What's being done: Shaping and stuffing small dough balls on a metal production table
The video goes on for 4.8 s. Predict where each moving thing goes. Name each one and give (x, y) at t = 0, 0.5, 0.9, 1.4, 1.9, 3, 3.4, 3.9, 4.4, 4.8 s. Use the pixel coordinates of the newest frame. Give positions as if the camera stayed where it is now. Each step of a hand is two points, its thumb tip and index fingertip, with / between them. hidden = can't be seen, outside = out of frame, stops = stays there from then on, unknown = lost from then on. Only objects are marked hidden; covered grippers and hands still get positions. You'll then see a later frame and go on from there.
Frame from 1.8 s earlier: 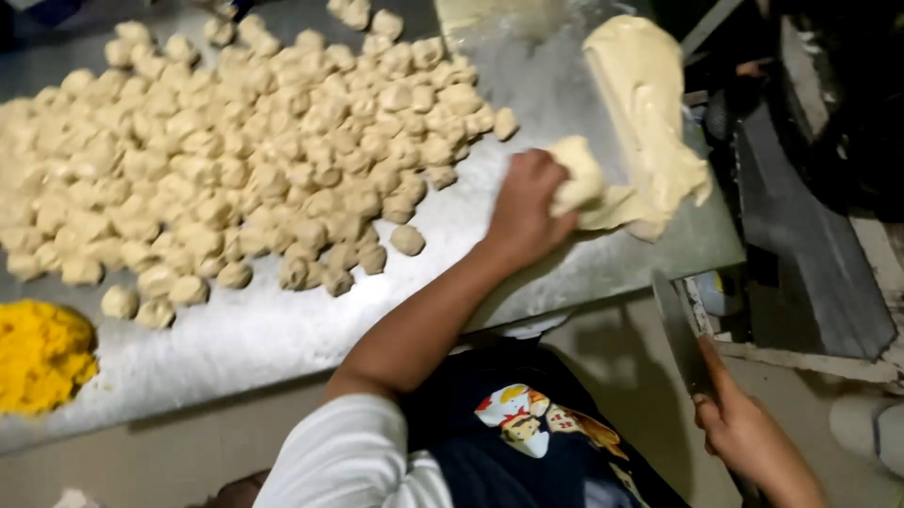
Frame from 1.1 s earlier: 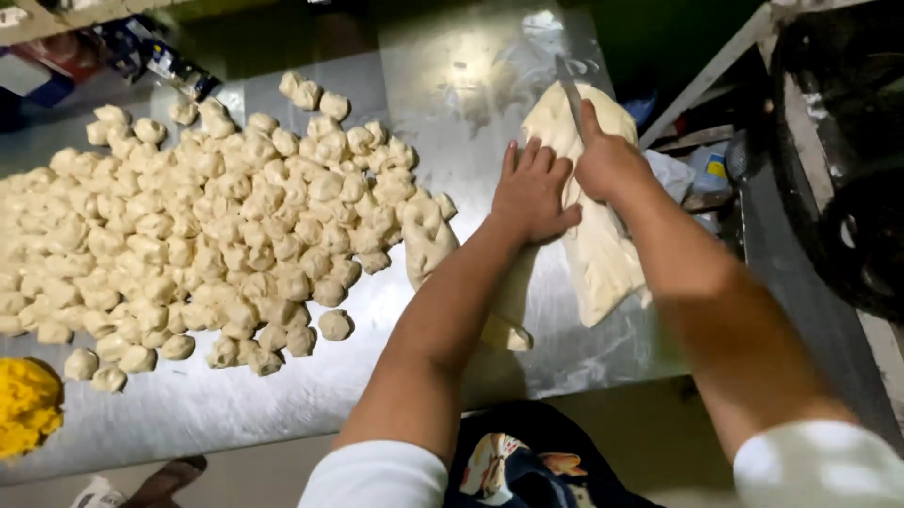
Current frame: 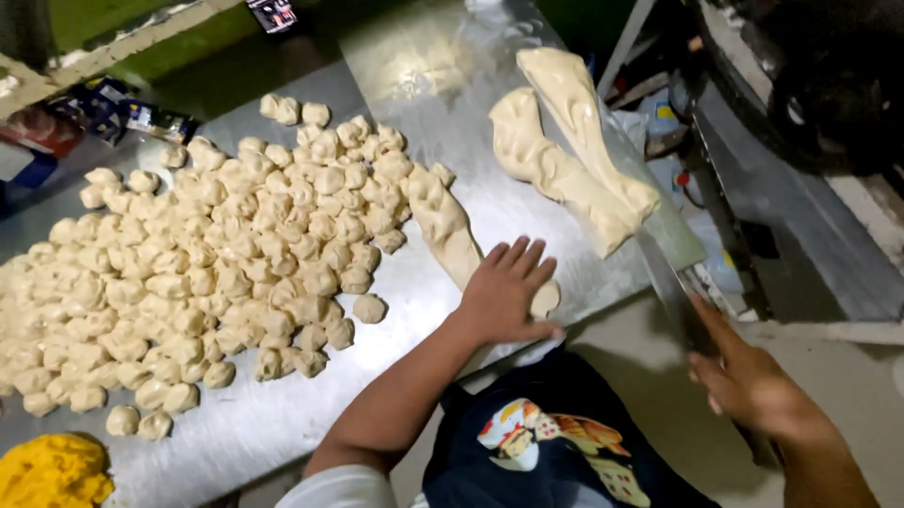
kitchen knife: (684, 313) (519, 109) (397, 50) stops
strip of dough: (459, 247) (447, 242) (445, 323) (451, 304) (446, 346) (482, 306) (482, 311) (461, 315) (461, 308) (484, 295)
left hand: (559, 319)/(550, 250) (474, 266)/(487, 269) (402, 354)/(439, 352) (385, 338)/(422, 342) (406, 354)/(420, 322) (474, 326)/(499, 319) (553, 336)/(566, 325) (438, 303)/(459, 309) (408, 283)/(423, 260) (517, 295)/(520, 287)
right hand: (695, 354)/(696, 291) (510, 101)/(506, 78) (409, 244)/(376, 211) (388, 392)/(379, 351) (395, 327)/(402, 309) (461, 319)/(460, 307) (436, 263)/(439, 236) (428, 309)/(428, 300) (408, 286)/(427, 286) (397, 221)/(405, 192)

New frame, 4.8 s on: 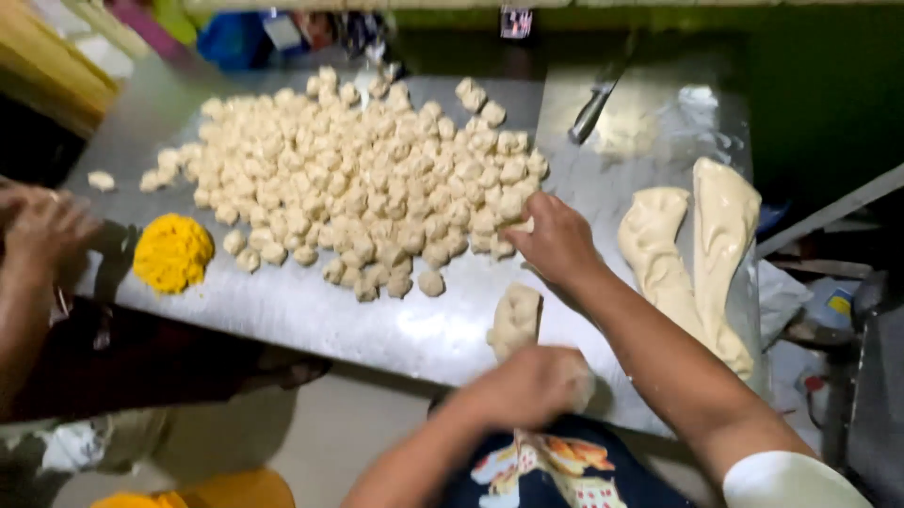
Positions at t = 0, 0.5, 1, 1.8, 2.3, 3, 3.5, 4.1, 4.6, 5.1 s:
strip of dough: (525, 336) (483, 328) (445, 351) (462, 358) (483, 317) (464, 325) (339, 267) (399, 331) (446, 303) (400, 284)
left hand: (552, 352)/(560, 349) (477, 292)/(495, 289) (430, 285)/(464, 281) (446, 276)/(472, 264) (451, 300)/(453, 270) (457, 264)/(468, 262) (326, 219)/(348, 215) (396, 260)/(429, 242) (446, 297)/(463, 283) (384, 267)/(414, 273)
right hand: (498, 230)/(519, 212) (463, 288)/(469, 276) (431, 305)/(433, 301) (441, 305)/(454, 303) (492, 241)/(509, 248) (451, 249)/(463, 250) (439, 341)/(456, 324) (384, 308)/(395, 289) (423, 244)/(442, 235) (385, 257)/(403, 260)

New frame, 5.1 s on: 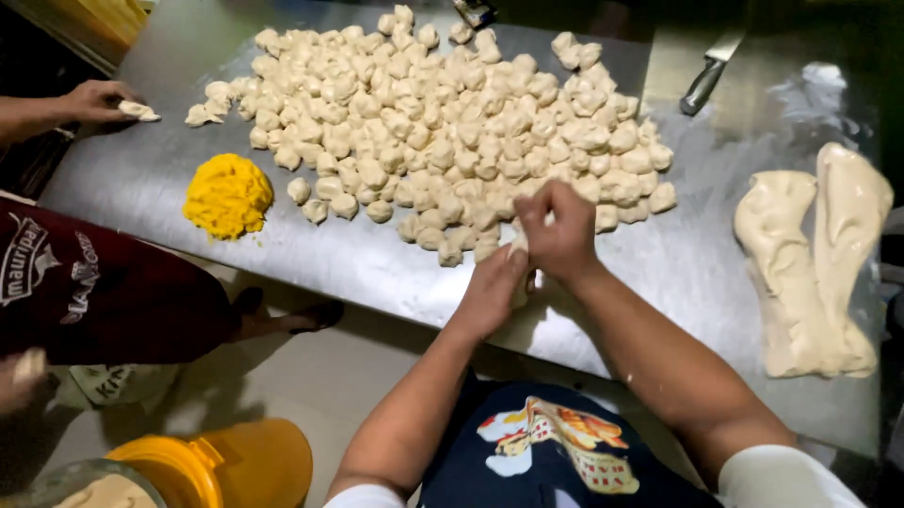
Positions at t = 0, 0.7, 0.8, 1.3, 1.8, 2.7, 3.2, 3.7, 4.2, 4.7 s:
strip of dough: (520, 268) (507, 281) (510, 262) (534, 300) (575, 314) (532, 269) (533, 242) (499, 222) (594, 357) hidden
strip of dough: (784, 271) (784, 271) (784, 271) (784, 271) (784, 271) (784, 271) (784, 271) (784, 271) (784, 271) (763, 285)
left hand: (508, 249)/(532, 257) (499, 222)/(521, 218) (511, 221)/(528, 217) (501, 239)/(511, 226) (575, 301)/(571, 302) (536, 241)/(547, 221) (540, 248)/(560, 236) (487, 213)/(515, 199) (591, 346)/(620, 338) (361, 251)/(322, 217)
right hand: (506, 238)/(523, 243) (507, 211)/(514, 213) (509, 213)/(511, 198) (509, 277)/(520, 263) (520, 163)/(557, 123) (519, 201)/(533, 177) (523, 199)/(539, 200) (484, 192)/(497, 181) (521, 176)/(560, 121) (728, 195)/(779, 163)

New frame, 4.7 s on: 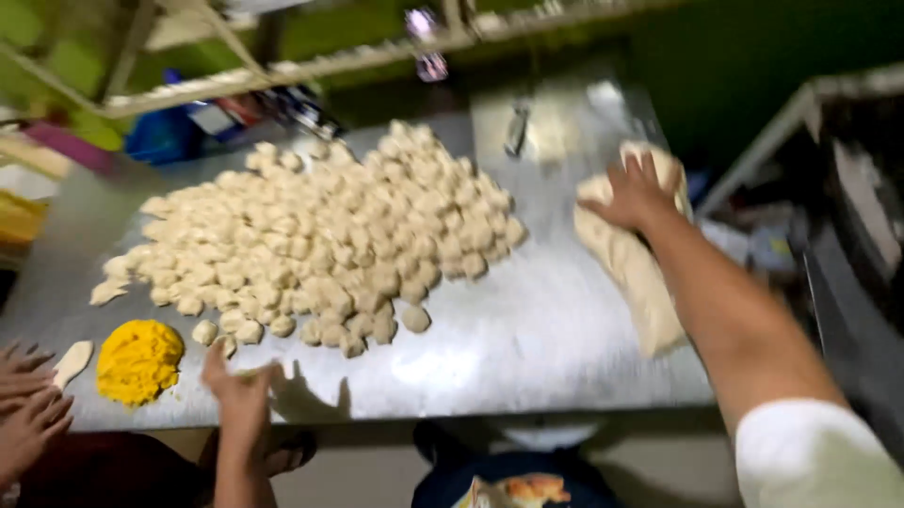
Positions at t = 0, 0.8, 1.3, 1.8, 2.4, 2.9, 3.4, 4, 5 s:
strip of dough: (630, 265) (578, 338) (515, 357) (522, 355) (502, 319) (491, 347) (369, 372) (367, 364) (352, 363)
left hand: (272, 359)/(226, 341) (530, 306)/(531, 312) (504, 338)/(513, 312) (459, 393)/(447, 347) (472, 375)/(443, 337) (376, 371)/(369, 343) (463, 304)/(477, 306) (443, 303)/(453, 327) (398, 305)/(414, 301)
right hand: (576, 199)/(609, 159) (579, 372)/(603, 324) (507, 371)/(530, 341) (554, 359)/(564, 310) (528, 275)/(537, 244) (652, 345)/(649, 300) (444, 335)/(450, 298) (430, 309)/(439, 301) (374, 305)/(384, 300)

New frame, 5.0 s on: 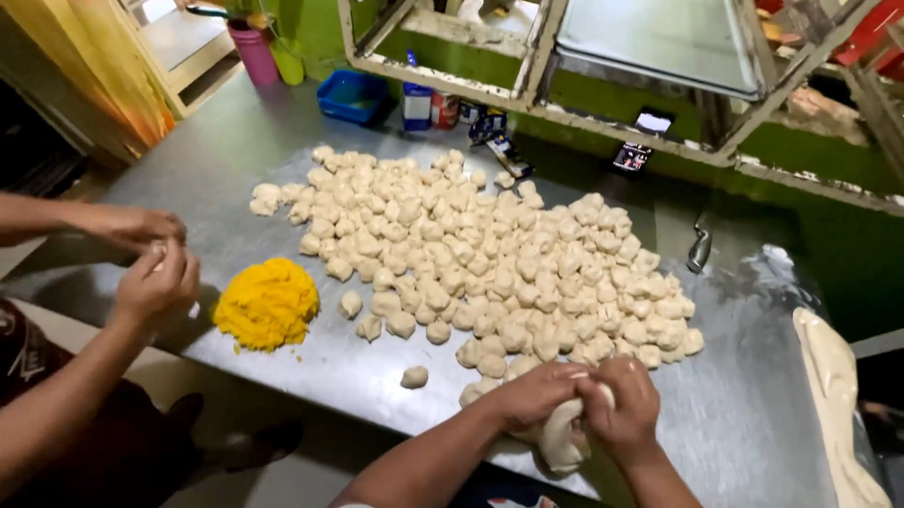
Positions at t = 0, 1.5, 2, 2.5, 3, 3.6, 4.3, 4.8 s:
strip of dough: (557, 430) (529, 430) (540, 426) (592, 472) (538, 447) (535, 429) stops
left hand: (592, 385)/(603, 387) (586, 406)/(600, 408) (646, 474)/(644, 483) outside (628, 480)/(617, 491) (558, 377)/(566, 401) (608, 394)/(608, 414) (609, 413)/(602, 432)
right hand: (587, 379)/(592, 377) (594, 334)/(635, 304) (606, 318)/(644, 291) (638, 330)/(663, 318) (608, 356)/(638, 371) (553, 398)/(563, 378) (612, 366)/(630, 379) (615, 351)/(637, 379)

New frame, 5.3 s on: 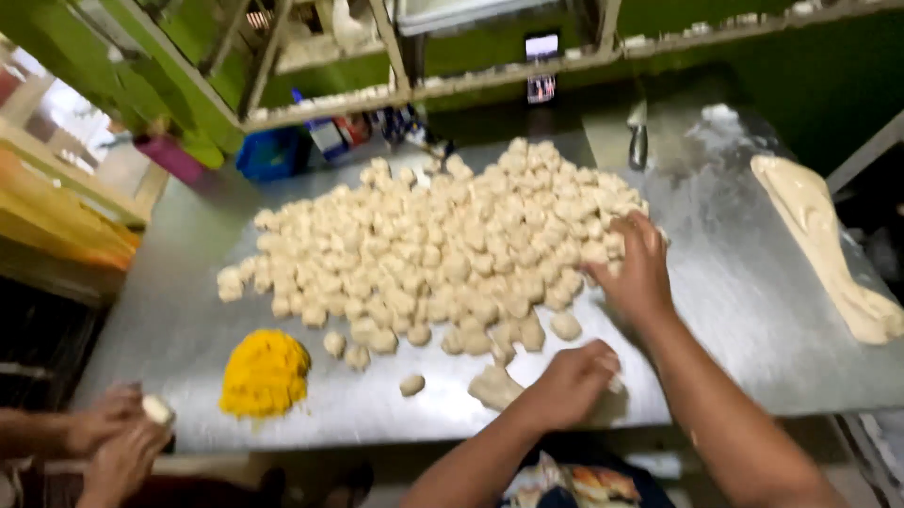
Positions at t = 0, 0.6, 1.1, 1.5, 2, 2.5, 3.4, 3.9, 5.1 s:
strip of dough: (523, 389) (553, 343) (599, 370) (611, 357) (579, 345) (646, 366) (590, 355) (575, 327) (628, 357)
left hand: (613, 365)/(620, 363) (599, 313)/(607, 318) (594, 331)/(600, 327) (627, 310)/(630, 305) (562, 311)/(576, 326) (653, 361)/(657, 358) (575, 298)/(584, 281) (579, 309)/(585, 300) (590, 290)/(594, 272)
right hand: (585, 270)/(612, 229) (590, 273)/(596, 276) (604, 277)/(624, 294) (591, 253)/(607, 260) (566, 275)/(579, 292) (577, 248)/(599, 201) (602, 279)/(600, 270) (572, 280)/(585, 278) (604, 302)/(620, 317)

